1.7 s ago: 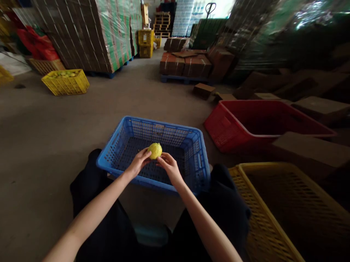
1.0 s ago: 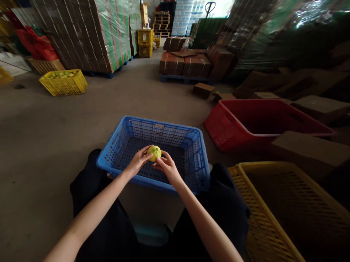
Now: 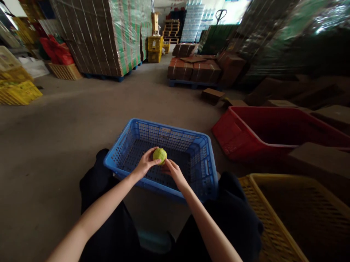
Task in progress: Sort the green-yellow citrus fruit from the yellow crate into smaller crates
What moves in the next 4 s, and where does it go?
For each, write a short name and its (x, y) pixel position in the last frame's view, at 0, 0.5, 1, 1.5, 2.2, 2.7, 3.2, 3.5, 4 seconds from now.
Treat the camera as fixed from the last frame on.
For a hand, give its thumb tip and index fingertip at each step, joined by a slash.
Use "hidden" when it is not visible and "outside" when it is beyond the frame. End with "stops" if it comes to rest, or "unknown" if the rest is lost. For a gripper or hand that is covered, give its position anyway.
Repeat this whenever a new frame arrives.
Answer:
green-yellow citrus fruit: (160, 156) (163, 170) (160, 167) (164, 155) (165, 158) (165, 161) (165, 163) (162, 160) (160, 159)
left hand: (161, 160)/(159, 148) (162, 159)/(162, 155) (158, 157)/(163, 163) (157, 153)/(159, 150) (156, 154)/(155, 154) (159, 155)/(162, 159) (159, 154)/(164, 166) (155, 152)/(164, 165) (154, 151)/(164, 161)
right hand: (165, 159)/(162, 162) (163, 160)/(160, 160) (155, 170)/(156, 160) (167, 160)/(170, 151) (171, 162)/(167, 156) (174, 155)/(163, 170) (173, 157)/(172, 176) (173, 157)/(170, 173) (170, 159)/(168, 171)

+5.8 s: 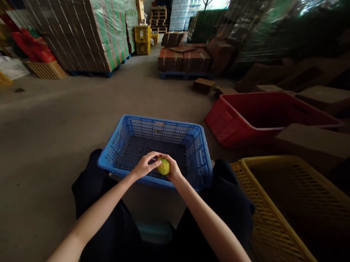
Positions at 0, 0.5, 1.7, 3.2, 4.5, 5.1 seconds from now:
green-yellow citrus fruit: (164, 167) (162, 159) (164, 160) (164, 161) (160, 161) (157, 155)
left hand: (161, 161)/(164, 156) (157, 153)/(155, 155) (158, 159)/(156, 160) (155, 157)/(155, 165) (153, 154)/(150, 164) (150, 147)/(151, 155)
right hand: (161, 154)/(158, 157) (162, 155)/(160, 155) (161, 155)/(162, 156) (168, 150)/(156, 162) unknown

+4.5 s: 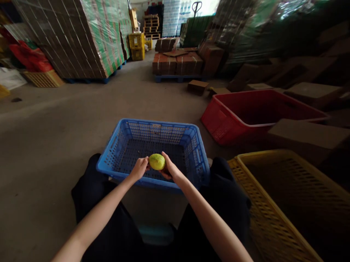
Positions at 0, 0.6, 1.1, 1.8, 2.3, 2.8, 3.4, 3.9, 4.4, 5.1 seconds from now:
green-yellow citrus fruit: (157, 162) (154, 156) (155, 154) (154, 157) (149, 169) (146, 165) (158, 160) (147, 169) (151, 167) (154, 162)
left hand: (150, 156)/(147, 166) (147, 149)/(148, 156) (148, 152)/(150, 156) (148, 152)/(149, 156) (145, 169)/(151, 163) (145, 161)/(147, 163) (157, 166)/(155, 169) (150, 168)/(150, 166) (147, 158)/(155, 170) (154, 159)/(155, 164)

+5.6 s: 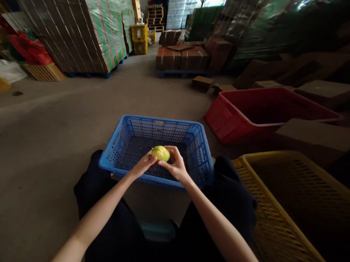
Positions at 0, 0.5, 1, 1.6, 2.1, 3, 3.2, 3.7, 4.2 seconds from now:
green-yellow citrus fruit: (161, 154) (159, 160) (161, 157) (157, 158) (160, 159) (156, 161) (153, 158) (158, 155) (156, 156)
left hand: (157, 157)/(161, 155) (165, 169)/(160, 154) (164, 167)/(162, 148) (154, 151)/(159, 155) (164, 168)/(161, 151) (156, 152)/(157, 153) (158, 157)/(155, 152) (160, 160)/(157, 148) (159, 157)/(159, 153)
right hand: (158, 162)/(164, 149) (159, 171)/(158, 150) (160, 157)/(161, 158) (156, 167)/(157, 149) (165, 149)/(157, 162) (156, 167)/(156, 153) (157, 163)/(158, 152) (161, 157)/(157, 157) (159, 167)/(157, 150)

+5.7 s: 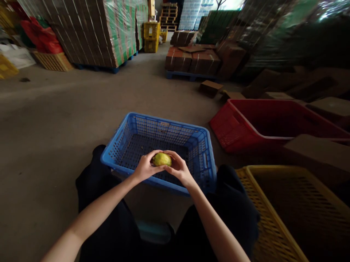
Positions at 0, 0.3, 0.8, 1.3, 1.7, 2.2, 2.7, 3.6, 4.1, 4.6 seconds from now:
green-yellow citrus fruit: (162, 160) (161, 161) (157, 163) (155, 163) (159, 160) (161, 158) (160, 157) (164, 158) (161, 159) (153, 159)
left hand: (167, 166)/(164, 153) (166, 168)/(163, 153) (161, 170)/(158, 155) (159, 168)/(156, 155) (164, 166)/(161, 153) (166, 167)/(163, 150) (160, 154)/(160, 151) (165, 163)/(164, 150) (158, 150)/(161, 154) (154, 149)/(155, 151)
right hand: (164, 167)/(164, 153) (162, 168)/(162, 154) (157, 170)/(158, 156) (156, 169)/(156, 156) (161, 166)/(161, 154) (170, 152)/(161, 160) (162, 165)/(162, 151) (168, 157)/(163, 156) (161, 166)/(162, 154) (153, 168)/(156, 159)

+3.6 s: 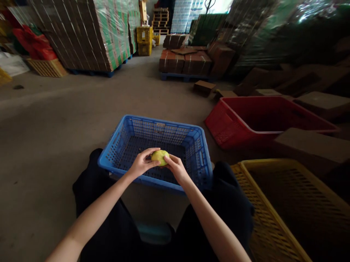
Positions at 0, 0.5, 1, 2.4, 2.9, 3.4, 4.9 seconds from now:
green-yellow citrus fruit: (160, 157) (157, 159) (149, 160) (157, 160) stops
left hand: (161, 162)/(160, 150) (154, 151)/(157, 155) (150, 150)/(151, 152) (166, 170)/(162, 155) (165, 171)/(164, 157) (161, 162)/(162, 160) (162, 164)/(163, 160)
right hand: (164, 156)/(159, 156) (157, 166)/(158, 153) (150, 168)/(153, 159) (162, 153)/(158, 167) (164, 154)/(159, 166) (159, 159)/(161, 166) (164, 157)/(159, 162)

